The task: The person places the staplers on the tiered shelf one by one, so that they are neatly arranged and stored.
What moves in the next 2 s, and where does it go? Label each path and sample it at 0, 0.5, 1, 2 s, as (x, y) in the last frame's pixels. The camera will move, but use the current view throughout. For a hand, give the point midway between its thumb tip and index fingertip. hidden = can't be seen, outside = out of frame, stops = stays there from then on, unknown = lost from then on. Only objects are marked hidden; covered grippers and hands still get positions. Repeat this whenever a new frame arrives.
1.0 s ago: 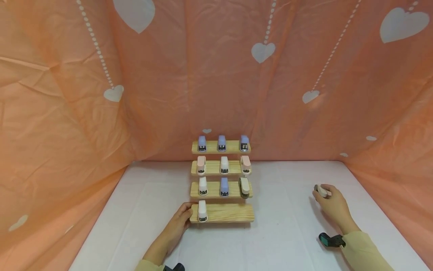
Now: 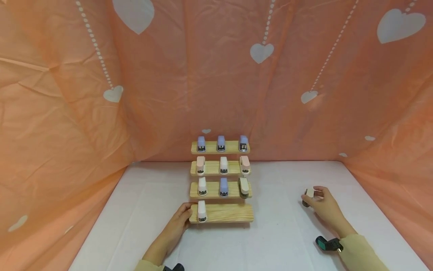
cream mini stapler: (309, 196) (280, 200) (258, 209) (224, 209)
right hand: (306, 193) (277, 198) (256, 210) (223, 216)

